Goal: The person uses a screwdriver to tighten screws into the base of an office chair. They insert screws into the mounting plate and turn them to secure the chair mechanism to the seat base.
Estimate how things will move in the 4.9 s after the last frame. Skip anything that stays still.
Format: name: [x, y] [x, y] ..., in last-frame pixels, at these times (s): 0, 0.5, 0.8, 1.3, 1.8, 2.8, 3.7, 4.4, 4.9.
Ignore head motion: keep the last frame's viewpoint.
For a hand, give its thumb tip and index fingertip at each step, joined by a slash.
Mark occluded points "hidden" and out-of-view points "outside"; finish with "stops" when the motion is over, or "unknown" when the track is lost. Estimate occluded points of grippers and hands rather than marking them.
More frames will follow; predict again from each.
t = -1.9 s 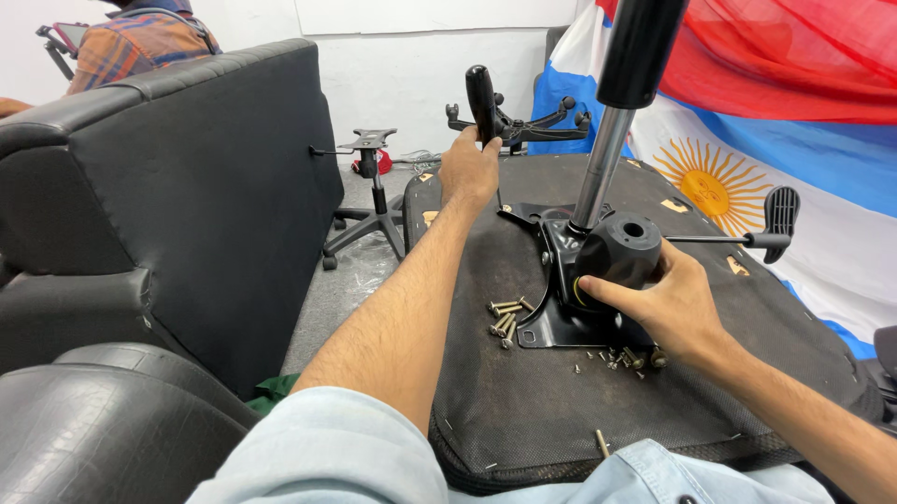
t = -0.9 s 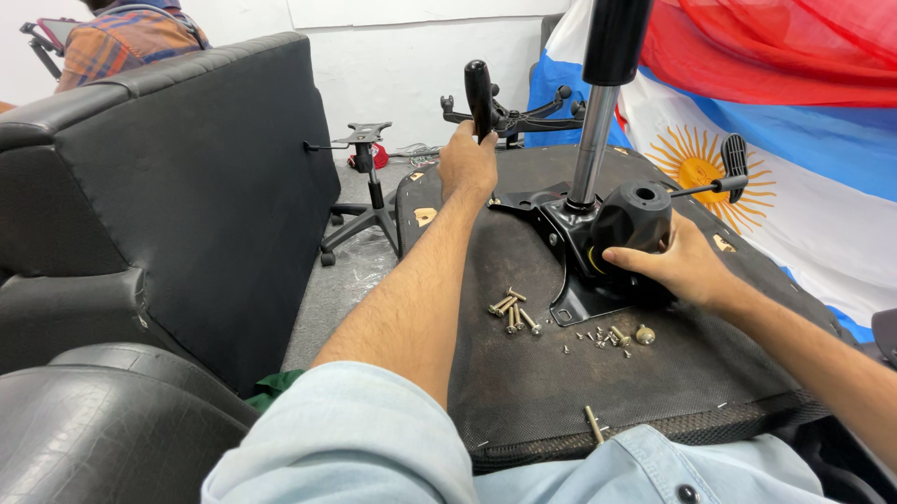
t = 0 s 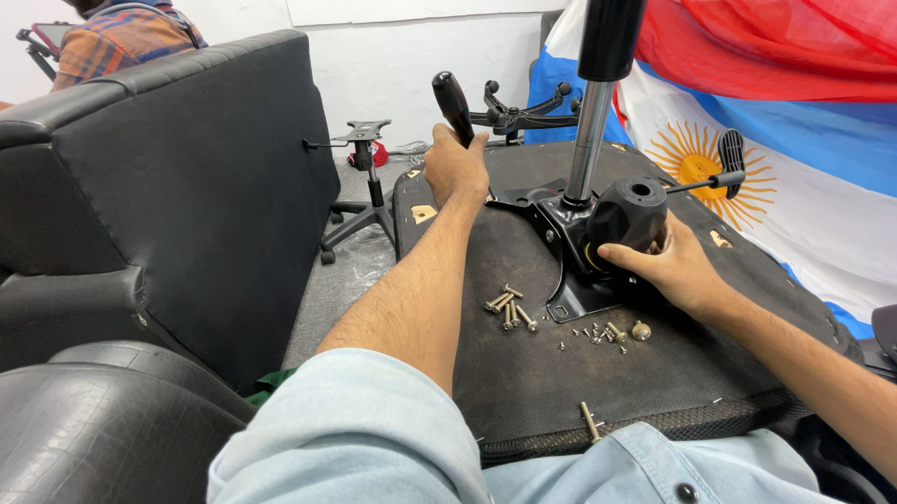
black-handled screwdriver: [464, 136] [479, 132] [486, 132] [479, 133] [473, 135] [482, 235] stops
left hand: [483, 135]/[462, 144] [496, 136]/[474, 139] [505, 140]/[480, 142] [498, 138]/[478, 140] [489, 128]/[475, 138] [519, 290]/[493, 254] [562, 332]/[558, 325] [589, 333]/[574, 301] [582, 321]/[576, 319]
right hand: [607, 254]/[618, 218] [605, 255]/[618, 218] [604, 255]/[616, 217] [606, 254]/[618, 218] [656, 260]/[689, 218] [629, 318]/[614, 298] [643, 334]/[633, 308] [635, 322]/[623, 306] [652, 318]/[640, 294]

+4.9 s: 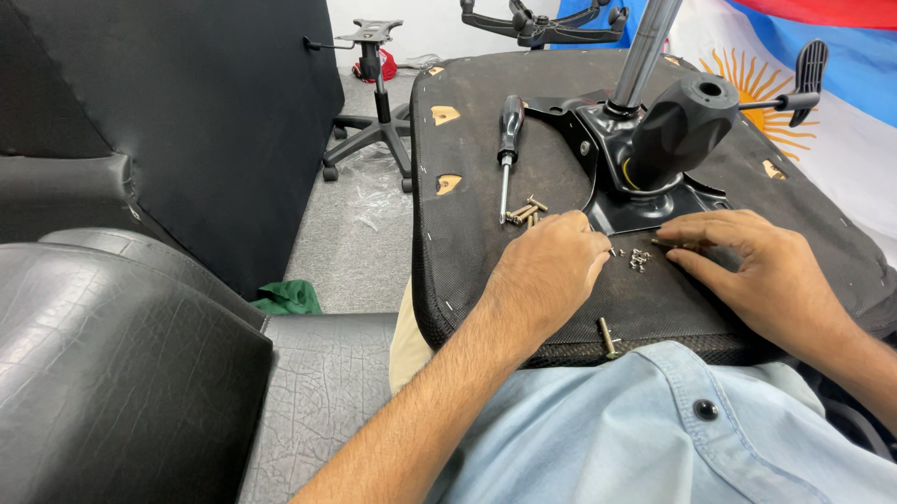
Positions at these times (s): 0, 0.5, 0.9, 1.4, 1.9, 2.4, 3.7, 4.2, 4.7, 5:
bunch of small silver screws: [636, 259] [636, 259] [643, 253] [635, 256] [637, 255] hidden [616, 256] [606, 259] [624, 250] [635, 243]
left hand: [605, 257]/[597, 256] [636, 278]/[610, 260] [649, 260]/[638, 251] [641, 270]/[620, 250] [634, 256]/[624, 257] [631, 250]/[617, 249] [602, 226]/[603, 195] [588, 218]/[594, 198] [618, 257]/[602, 244] [619, 248]/[604, 248]
right hand: [678, 260]/[668, 234] [675, 281]/[670, 245] [671, 264]/[658, 241] [650, 280]/[649, 246] [645, 263]/[642, 246] [643, 263]/[642, 247] [626, 263]/[605, 225] [616, 263]/[602, 245] [632, 239]/[628, 235] [635, 259]/[632, 242]

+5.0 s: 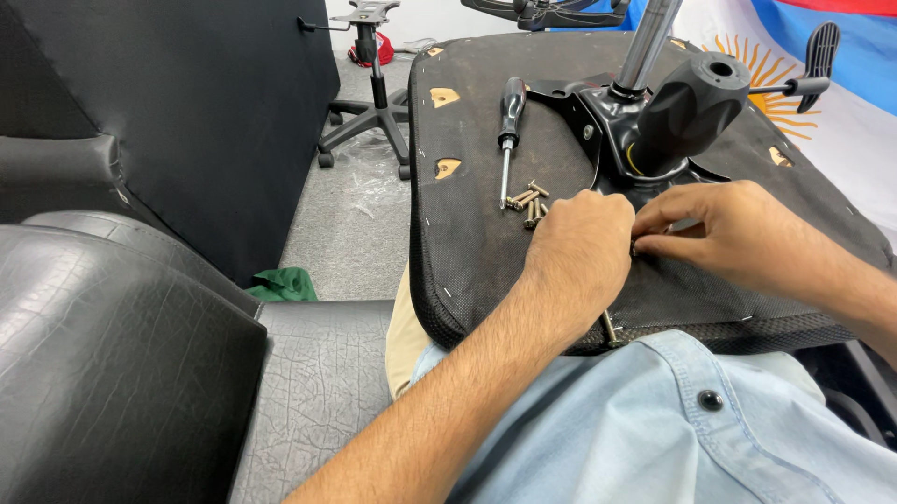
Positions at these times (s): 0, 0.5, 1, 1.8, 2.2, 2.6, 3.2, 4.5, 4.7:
bunch of small silver screws: [641, 229] [659, 218] [677, 207] [697, 198] hidden hidden hidden [726, 222] [712, 230]
left hand: [624, 236]/[608, 236] [616, 241]/[611, 239] [640, 218]/[633, 214] [684, 200]/[689, 187] [640, 231]/[625, 229] [627, 225]/[606, 223] [638, 246]/[617, 247] [654, 226]/[646, 228] [677, 196]/[676, 197]
right hand: [640, 247]/[637, 230] [643, 241]/[648, 229] [695, 195]/[679, 200] [711, 181]/[690, 188] [655, 256]/[657, 250] [654, 241]/[653, 249] [669, 244]/[668, 245] [750, 168]/[720, 173] [740, 172]/[701, 179]

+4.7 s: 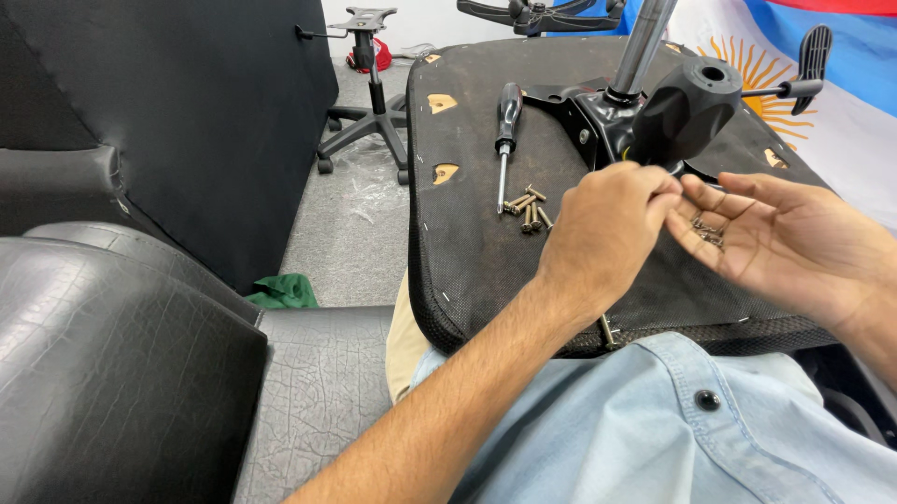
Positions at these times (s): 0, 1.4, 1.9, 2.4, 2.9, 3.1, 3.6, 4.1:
brass bolt with round washer: hidden [706, 231] [706, 231] [706, 231] hidden hidden hidden [640, 192]
left hand: [672, 199]/[671, 200] [652, 210]/[649, 206] [556, 174]/[555, 172] [527, 179]/[525, 178] [621, 230]/[616, 207] [688, 245]/[689, 209] [707, 239]/[701, 227] [649, 197]/[641, 192]
right hand: [735, 175]/[696, 182] [757, 138]/[814, 177] [712, 228]/[774, 241] [710, 191]/[778, 216] [704, 234]/[750, 259] [713, 231]/[732, 253] [721, 239]/[727, 257] [690, 216]/[748, 245]

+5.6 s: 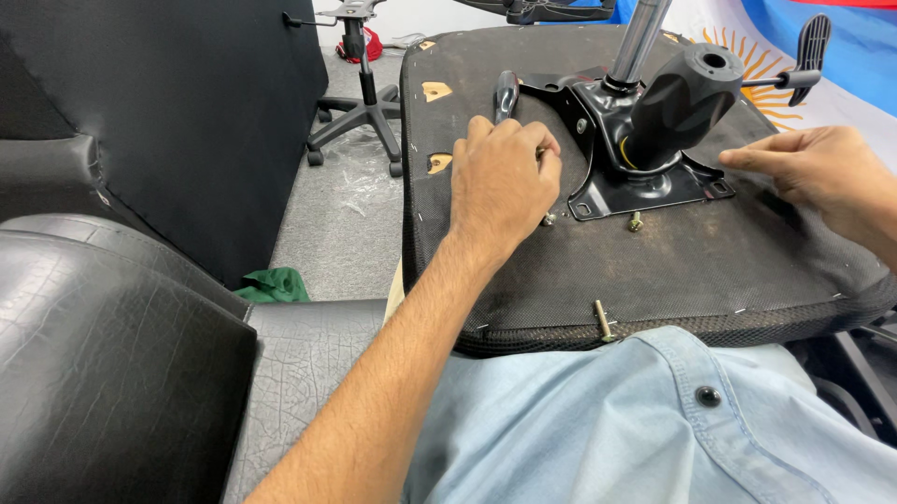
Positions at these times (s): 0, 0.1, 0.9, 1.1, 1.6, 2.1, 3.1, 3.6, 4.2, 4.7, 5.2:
brass bolt with round washer: [540, 154] [540, 158] [544, 183] [543, 184] [541, 184] [541, 185] [540, 185] [539, 186] [539, 186] [539, 187] hidden
left hand: [547, 153]/[546, 160] [544, 163]/[544, 166] [566, 190]/[554, 193] [565, 194]/[551, 195] [557, 192]/[548, 194] [559, 190]/[549, 191] [557, 192]/[550, 191] [557, 193]/[550, 192] [564, 194]/[555, 194] [563, 194]/[554, 194] [555, 178]/[558, 174]
right hand: [733, 160]/[733, 166] [729, 169]/[726, 174] [719, 184]/[717, 189] [720, 188]/[717, 193] [726, 186]/[715, 188] [722, 185]/[713, 186] [722, 185]/[716, 191] [718, 183]/[710, 191] [719, 185]/[711, 190] [722, 184]/[712, 188] [729, 168]/[727, 184]

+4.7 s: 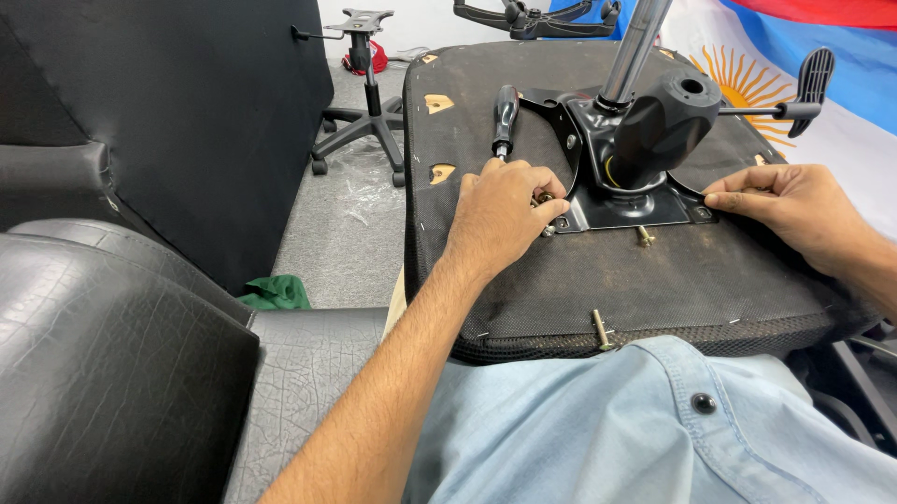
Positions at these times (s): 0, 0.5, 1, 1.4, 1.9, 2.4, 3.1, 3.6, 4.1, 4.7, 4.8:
brass bolt with round washer: [541, 199] hidden hidden hidden [552, 182] [579, 191] [687, 193] [721, 210] [711, 211] stops
left hand: [565, 206]/[556, 205] [557, 190]/[560, 186] [556, 190]/[557, 184] [557, 190]/[556, 185] [562, 189]/[561, 175] [590, 207]/[591, 168] [566, 182]/[557, 161] [561, 215]/[550, 221] stops
right hand: [719, 199]/[710, 203] [726, 184]/[724, 199] [769, 140]/[764, 147] [795, 156]/[762, 146] [754, 139]/[779, 168] [642, 199]/[626, 193] [704, 189]/[717, 209] [739, 202]/[734, 219] [727, 204]/[730, 223] [730, 209]/[720, 209] [729, 211]/[718, 211]

